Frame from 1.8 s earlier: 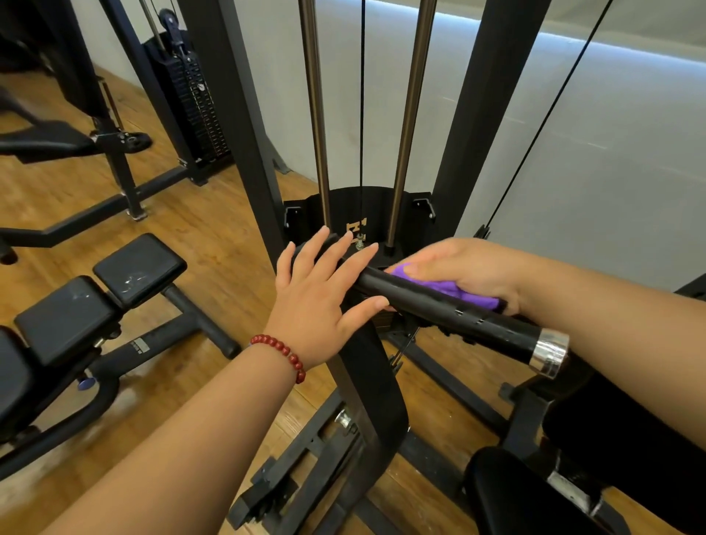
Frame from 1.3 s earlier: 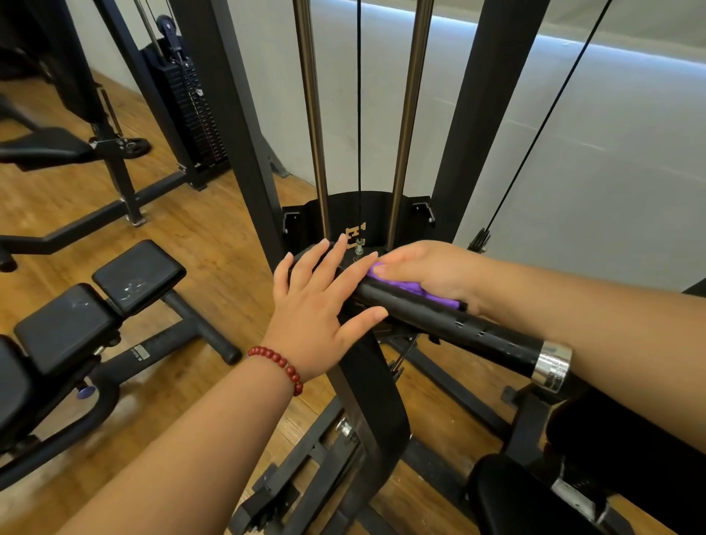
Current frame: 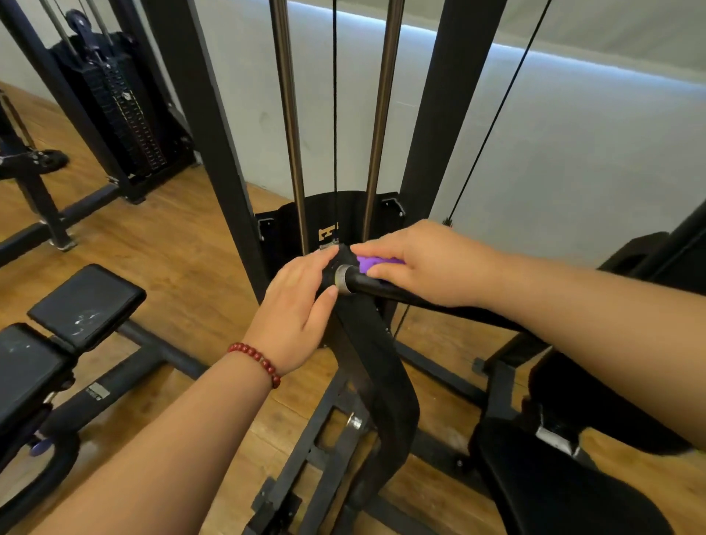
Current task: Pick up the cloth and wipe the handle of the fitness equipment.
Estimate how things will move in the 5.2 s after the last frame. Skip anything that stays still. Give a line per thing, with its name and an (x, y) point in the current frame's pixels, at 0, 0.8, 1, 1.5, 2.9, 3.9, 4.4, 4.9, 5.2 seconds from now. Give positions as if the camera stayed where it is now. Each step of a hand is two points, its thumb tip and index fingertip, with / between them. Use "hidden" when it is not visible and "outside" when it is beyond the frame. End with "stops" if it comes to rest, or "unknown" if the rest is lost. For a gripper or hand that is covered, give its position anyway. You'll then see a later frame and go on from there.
purple cloth with black trim: (377, 264) (378, 332) (356, 321) (372, 354) (389, 381) (404, 412) (395, 423) (409, 428) (407, 442)
left hand: (335, 284)/(337, 244) (328, 304)/(330, 257) (331, 307)/(329, 257) (340, 319)/(321, 251) (366, 351)/(379, 317) (387, 381)/(398, 342) (396, 382)/(401, 341) (401, 398)/(404, 363) (404, 397)/(408, 362)
right hand: (365, 268)/(342, 243) (371, 317)/(376, 300) (351, 310)/(352, 289) (380, 331)/(391, 307) (396, 363)/(406, 338) (413, 392)/(422, 370) (403, 406)/(417, 380) (419, 410)/(429, 390) (415, 428)/(430, 408)

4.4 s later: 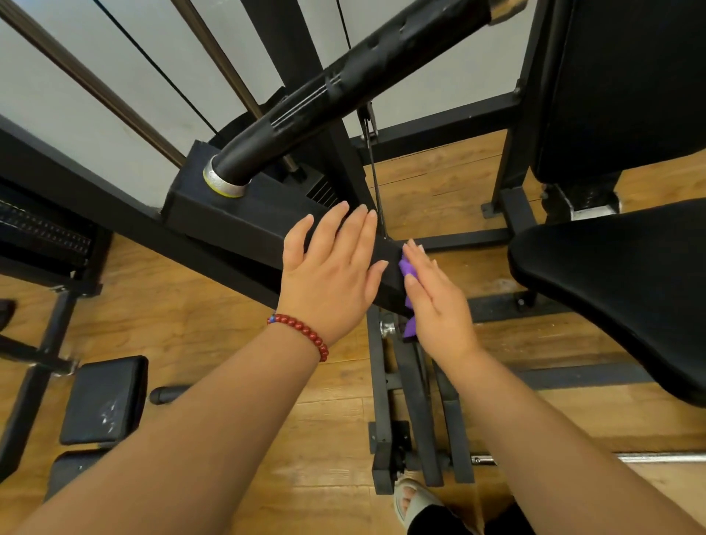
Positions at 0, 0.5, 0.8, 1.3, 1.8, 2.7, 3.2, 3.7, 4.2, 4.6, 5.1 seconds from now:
purple cloth with black trim: (409, 296) (431, 292) (436, 306) (438, 294) (375, 278) (310, 269) (265, 262) (182, 234) (223, 232) (234, 221) (258, 234)
left hand: (375, 253)/(355, 209) (395, 266)/(378, 232) (397, 264)/(382, 228) (389, 270)/(379, 236) (340, 262)/(324, 228) (223, 239)/(159, 156) (175, 229)/(152, 159) (158, 221)/(155, 165) (150, 216)/(166, 170) (176, 202)/(164, 123) (176, 198)/(194, 142)
right hand: (406, 274)/(404, 240) (429, 268)/(427, 244) (436, 288)/(438, 258) (441, 270)/(439, 252) (381, 258)/(383, 234) (253, 251)/(236, 195) (273, 262)/(249, 214) (195, 235)/(164, 176) (223, 222)/(257, 172) (229, 219)/(281, 182) (258, 233)/(310, 197)

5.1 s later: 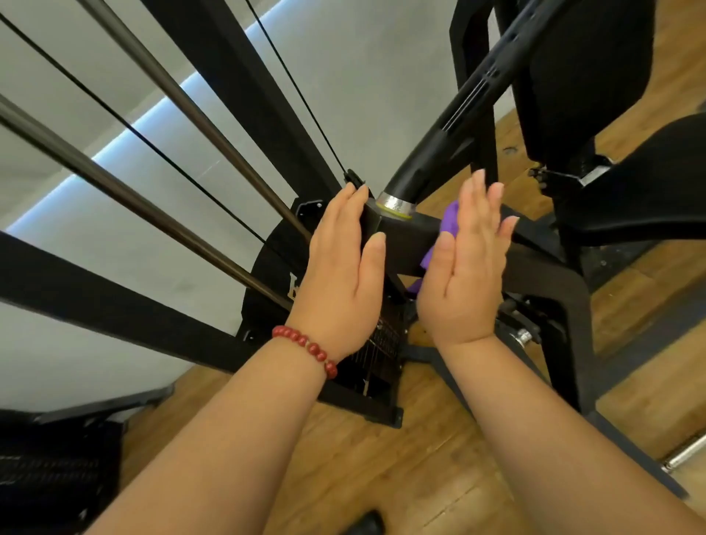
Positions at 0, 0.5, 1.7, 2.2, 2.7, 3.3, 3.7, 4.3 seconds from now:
purple cloth with black trim: (440, 240) (496, 257) (541, 270) (538, 277) (568, 286) (559, 283) (559, 284) (575, 302)
left hand: (375, 228)/(364, 183) (426, 248)/(368, 180) (506, 245)/(468, 247) (509, 245)/(471, 248) (542, 258)/(508, 261) (539, 258)/(510, 259) (540, 258)/(512, 259) (548, 258)/(527, 253)
right hand: (454, 229)/(476, 184) (524, 241)/(547, 213) (569, 242)/(544, 232) (562, 248)/(538, 239) (595, 262)/(569, 259) (578, 259)/(558, 251) (578, 254)/(553, 252) (585, 267)/(568, 273)

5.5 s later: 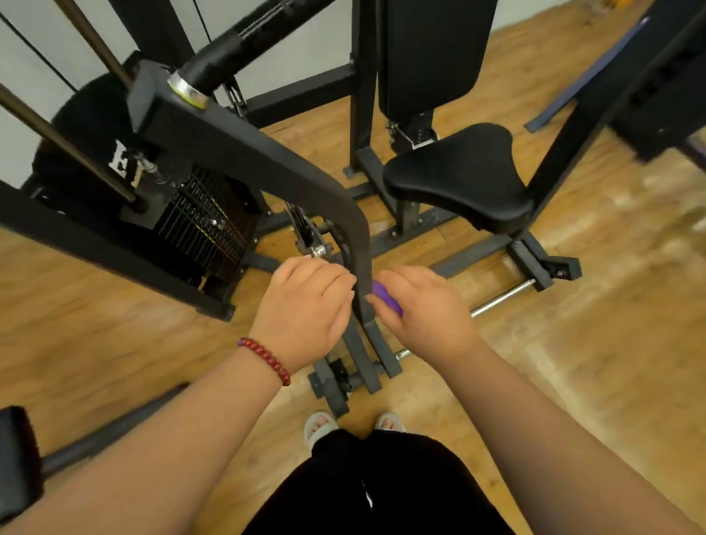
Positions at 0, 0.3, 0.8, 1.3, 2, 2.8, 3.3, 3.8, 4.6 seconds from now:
purple cloth with black trim: (385, 297) (407, 317) (570, 228) (638, 153) outside outside outside outside outside
left hand: (347, 289)/(345, 281) (355, 303)/(357, 289) (517, 227)/(502, 226) (613, 157)/(583, 159) (699, 38)/(670, 43) outside outside outside outside
right hand: (371, 294)/(378, 288) (384, 311)/(392, 299) (561, 220)/(544, 216) (640, 144)/(604, 137) outside/(698, 22) outside outside outside outside

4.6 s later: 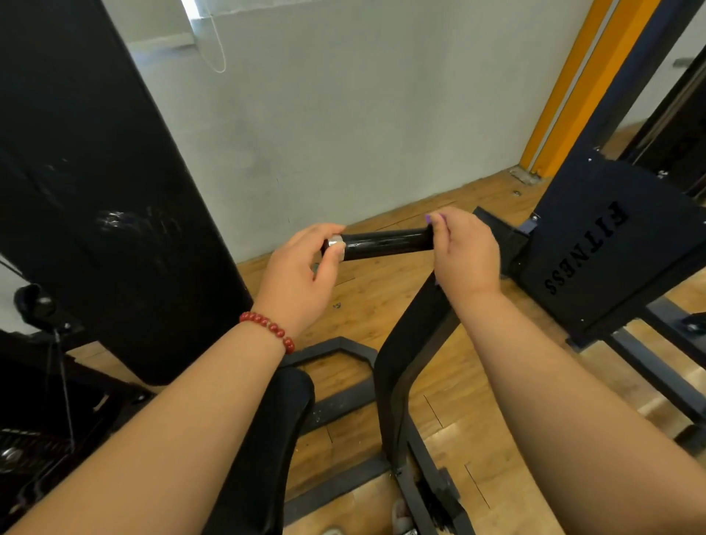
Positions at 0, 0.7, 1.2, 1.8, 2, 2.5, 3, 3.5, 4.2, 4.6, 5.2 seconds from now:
purple cloth with black trim: (430, 223) (432, 220) (433, 218) (395, 227) (381, 231) (352, 237) (338, 255) (263, 255) (335, 250) (338, 262) (335, 250)
left hand: (336, 241)/(343, 224) (339, 239)/(344, 219) (336, 241)/(342, 218) (335, 251)/(331, 221) (332, 253)/(328, 222) (332, 252)/(326, 223) (320, 246)/(306, 204) (223, 204)/(238, 226) (343, 226)/(342, 216) (311, 214)/(341, 227) (313, 215)/(342, 226)
right hand: (437, 209)/(430, 221) (408, 222)/(404, 222) (434, 217)/(430, 214) (380, 212)/(370, 222) (382, 234)/(373, 220) (350, 232)/(342, 217) (341, 195)/(308, 208) (329, 203)/(324, 214) (362, 224)/(344, 222) (367, 224)/(349, 220) (378, 228)/(363, 216)

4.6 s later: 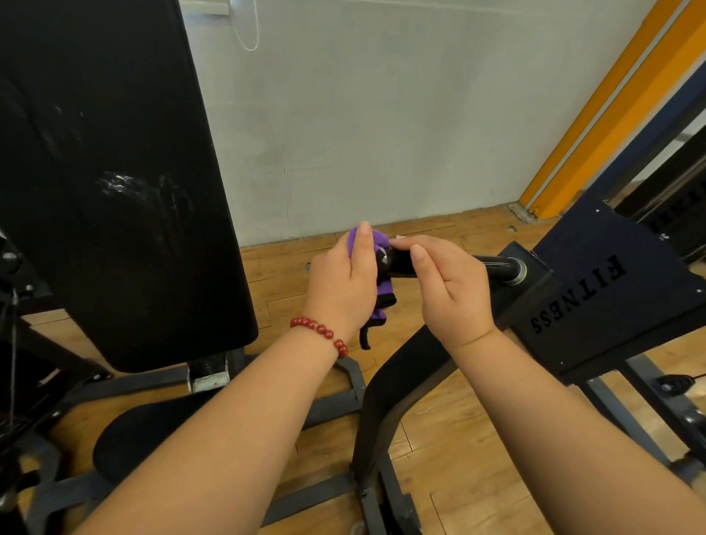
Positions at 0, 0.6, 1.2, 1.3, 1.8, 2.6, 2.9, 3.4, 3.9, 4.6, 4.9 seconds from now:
purple cloth with black trim: (377, 278) (378, 265) (380, 273) (387, 283) (415, 275) (400, 266) (424, 281) (422, 344) (419, 322) (387, 294) (381, 294)
left hand: (360, 221)/(385, 239) (362, 222)/(388, 240) (349, 247)/(387, 243) (364, 264)/(376, 242) (397, 254)/(395, 244) (405, 245)/(400, 245) (427, 253)/(424, 259) (412, 288)/(453, 314) (395, 256)/(402, 250) (404, 248)/(433, 249) (404, 250)/(430, 249)
right hand: (419, 242)/(394, 234) (427, 249)/(409, 232) (438, 252)/(419, 236) (437, 255)/(419, 236) (482, 259)/(463, 234) (468, 264)/(454, 244) (468, 267)/(456, 244) (419, 325)/(409, 299) (436, 308)/(438, 296) (425, 279)/(409, 265) (417, 279)/(406, 264)

